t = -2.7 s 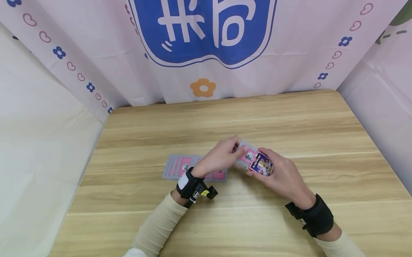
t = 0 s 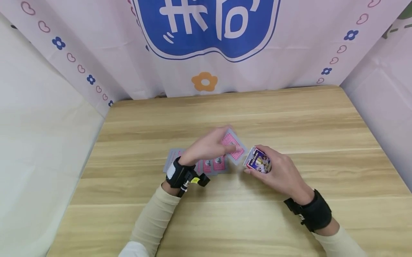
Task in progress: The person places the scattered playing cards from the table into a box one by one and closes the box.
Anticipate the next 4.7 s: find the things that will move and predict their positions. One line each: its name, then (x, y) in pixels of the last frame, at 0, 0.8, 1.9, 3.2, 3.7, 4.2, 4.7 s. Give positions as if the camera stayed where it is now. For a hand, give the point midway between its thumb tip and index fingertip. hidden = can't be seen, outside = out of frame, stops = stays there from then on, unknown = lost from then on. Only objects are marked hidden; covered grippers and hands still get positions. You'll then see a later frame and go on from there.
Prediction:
pink-backed playing card: (233, 148) (246, 148) (253, 154) hidden hidden hidden hidden
pink-backed playing card: (220, 162) (220, 162) (220, 162) (221, 155) (233, 145) (243, 147) (240, 148)
left hand: (232, 144) (245, 148) (241, 159) (216, 152) (231, 141) (240, 142) (238, 143)

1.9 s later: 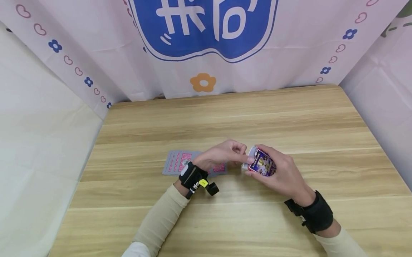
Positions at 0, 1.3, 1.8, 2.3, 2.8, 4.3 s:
pink-backed playing card: (219, 167) (219, 156) (232, 147) (241, 149) (238, 150) (254, 153)
left hand: (240, 160) (215, 153) (230, 142) (238, 143) (237, 144) (246, 155)

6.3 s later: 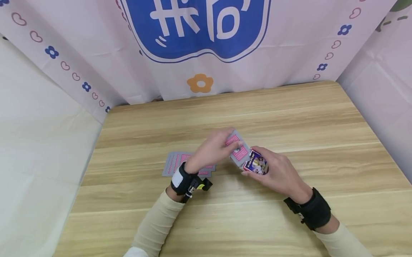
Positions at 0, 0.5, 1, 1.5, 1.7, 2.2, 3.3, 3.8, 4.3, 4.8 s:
pink-backed playing card: (238, 148) (246, 148) (253, 151) (252, 152) (252, 152) hidden hidden hidden hidden hidden
pink-backed playing card: (209, 166) (209, 166) (209, 166) (209, 166) (209, 166) (207, 159) (242, 148) (251, 146) (262, 148) (262, 153)
left hand: (235, 143) (242, 144) (244, 147) (244, 153) (243, 153) (207, 154) (237, 146) (240, 139) (241, 144) (241, 150)

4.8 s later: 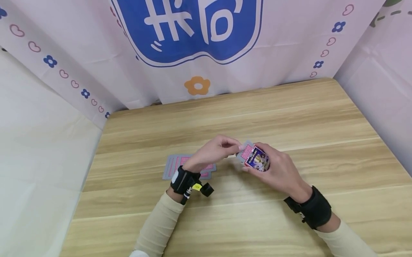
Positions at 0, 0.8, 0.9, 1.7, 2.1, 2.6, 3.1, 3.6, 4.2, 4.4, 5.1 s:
pink-backed playing card: hidden hidden (209, 166) (212, 156) (230, 147) (233, 152) (238, 149) (248, 151) (249, 155) (248, 155) hidden
left hand: (238, 150) (238, 156) (235, 154) (209, 154) (228, 145) (231, 149) (235, 145) (239, 144) (240, 154) (240, 155) (226, 152)

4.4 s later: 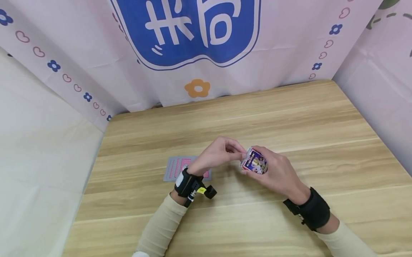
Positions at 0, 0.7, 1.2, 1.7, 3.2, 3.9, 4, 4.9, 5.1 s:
pink-backed playing card: (205, 174) (205, 174) (202, 168) (203, 168) (233, 153) (249, 153) (250, 152) (246, 156) (246, 157)
left hand: (239, 156) (226, 153) (201, 162) (205, 161) (230, 146) (238, 146) (237, 146) (238, 157) (238, 157)

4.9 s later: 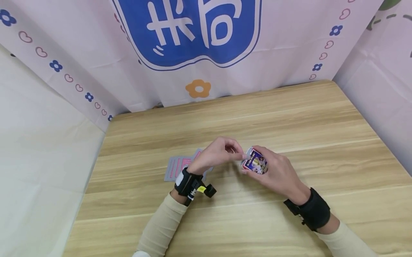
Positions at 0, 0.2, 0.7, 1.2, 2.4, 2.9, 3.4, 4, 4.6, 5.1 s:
pink-backed playing card: (199, 154) (199, 154) (208, 164) (212, 149) (238, 152) (248, 154) (246, 155) (243, 158) hidden hidden
pink-backed playing card: hidden hidden hidden hidden hidden hidden hidden hidden (197, 168) (205, 153)
left hand: (239, 157) (239, 157) (210, 158) (208, 146) (238, 149) (238, 145) (238, 151) (239, 158) (198, 161) (203, 153)

